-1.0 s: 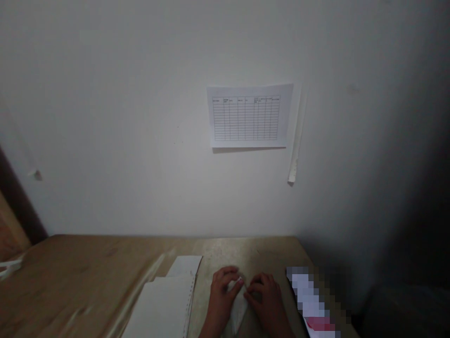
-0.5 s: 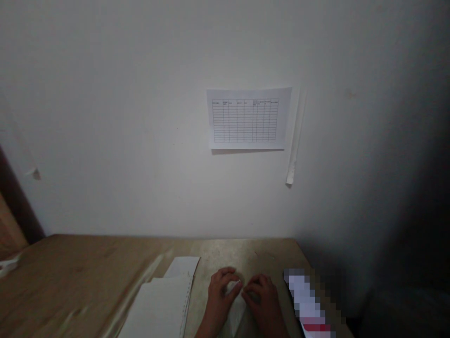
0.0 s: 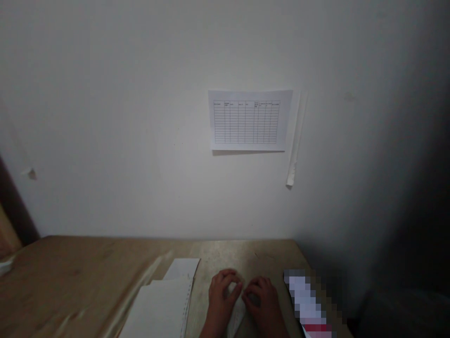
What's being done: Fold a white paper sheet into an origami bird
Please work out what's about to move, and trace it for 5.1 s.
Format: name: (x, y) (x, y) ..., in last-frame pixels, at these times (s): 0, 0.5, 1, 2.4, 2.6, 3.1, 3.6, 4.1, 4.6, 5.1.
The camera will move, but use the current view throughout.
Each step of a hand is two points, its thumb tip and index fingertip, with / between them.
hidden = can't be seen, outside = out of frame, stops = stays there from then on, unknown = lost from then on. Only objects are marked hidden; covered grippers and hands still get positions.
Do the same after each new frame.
left hand: (242, 282)/(240, 284) (245, 287)/(242, 284) (243, 289)/(241, 284) (230, 334)/(231, 304) (229, 316)/(229, 304) (229, 310)/(228, 305) (232, 308)/(231, 304) (233, 301)/(233, 300) (229, 302)/(232, 302) (229, 296)/(233, 298)

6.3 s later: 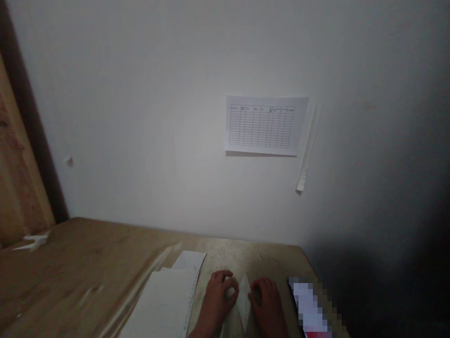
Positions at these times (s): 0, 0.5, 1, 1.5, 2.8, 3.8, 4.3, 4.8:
left hand: (233, 294)/(238, 292) (234, 295)/(238, 293) (234, 301)/(237, 296) (237, 313)/(237, 297) (236, 308)/(237, 297) outside/(238, 297) (236, 310)/(238, 300) (236, 296)/(241, 280)
right hand: (255, 295)/(252, 292) (255, 295)/(251, 295) (253, 295)/(251, 295) (254, 296)/(251, 295) (256, 296)/(250, 296) (255, 317)/(250, 295) (254, 308)/(250, 296) (258, 314)/(248, 295)

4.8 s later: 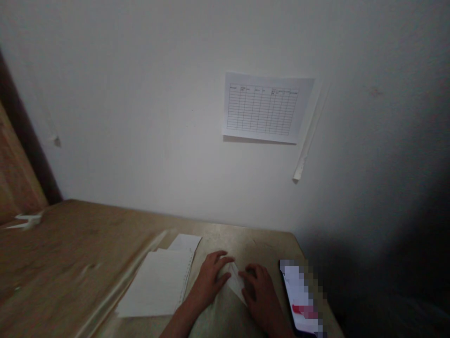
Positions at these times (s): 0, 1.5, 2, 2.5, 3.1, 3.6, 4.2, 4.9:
left hand: (229, 275)/(234, 262) (236, 292)/(236, 278) (232, 288)/(234, 277) (232, 287)/(232, 278) (230, 282)/(231, 278) (224, 279)/(232, 278) (219, 277)/(230, 277) (219, 276)/(230, 276)
right hand: (248, 291)/(240, 275) (245, 286)/(239, 276) (245, 286)/(240, 276) (245, 286)/(239, 276) (245, 286)/(240, 276) (247, 285)/(240, 276) (258, 288)/(241, 277) (262, 291)/(247, 273)

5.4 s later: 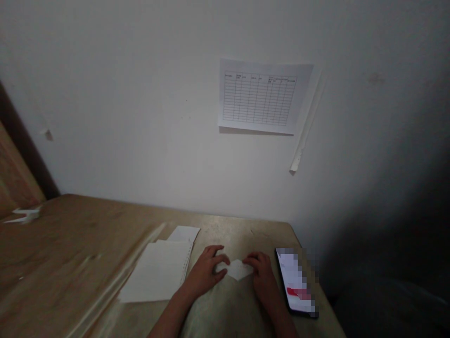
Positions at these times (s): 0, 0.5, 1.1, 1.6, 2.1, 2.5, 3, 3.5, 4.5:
left hand: (222, 273)/(229, 264) (228, 270)/(234, 265) (227, 270)/(235, 258) (228, 268)/(232, 267) (228, 270)/(235, 255) (228, 269)/(236, 251) (229, 271)/(237, 247) (227, 267)/(233, 261) (226, 264)/(234, 256)
right hand: (258, 277)/(243, 264) (247, 271)/(242, 265) (249, 271)/(241, 263) (247, 270)/(241, 267) (247, 271)/(238, 258) (246, 272)/(238, 255) (247, 272)/(238, 256) (247, 270)/(241, 261) (241, 273)/(239, 262)

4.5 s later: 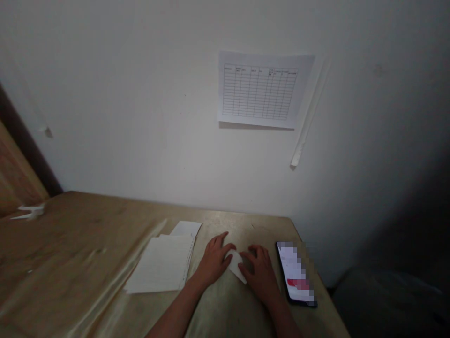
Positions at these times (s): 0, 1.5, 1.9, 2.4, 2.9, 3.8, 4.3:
white folded origami paper: (236, 264) (239, 252) (243, 245) (239, 251) (239, 258) stops
left hand: (228, 257)/(236, 249) (230, 244)/(231, 245) (230, 246)/(232, 242) (230, 250)/(233, 247) (232, 258)/(234, 244) (235, 262)/(238, 254) (232, 266)/(234, 255)
right hand: (242, 265)/(240, 255) (244, 260)/(245, 257) (257, 254)/(255, 253) (247, 263)/(241, 259) (249, 263)/(242, 252) stops

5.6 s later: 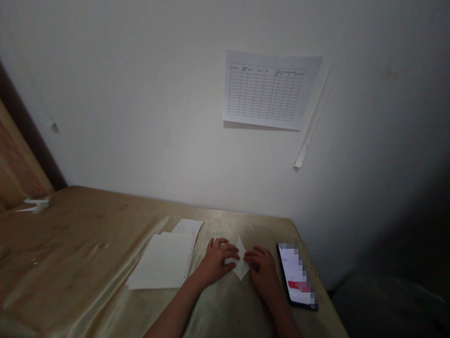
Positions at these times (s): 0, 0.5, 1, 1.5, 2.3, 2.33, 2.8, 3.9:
left hand: (234, 267)/(241, 261) (237, 273)/(239, 266) (238, 271)/(238, 269) (236, 265)/(236, 265) (237, 271)/(235, 265) (236, 270)/(235, 264) (234, 265)/(237, 255) (233, 256)/(236, 254)
right hand: (254, 266)/(243, 261) (255, 269)/(244, 262) (254, 268)/(244, 264) (248, 269)/(239, 269) (246, 265)/(242, 266) (246, 265)/(242, 265) (249, 265)/(245, 255) (247, 257)/(243, 253)

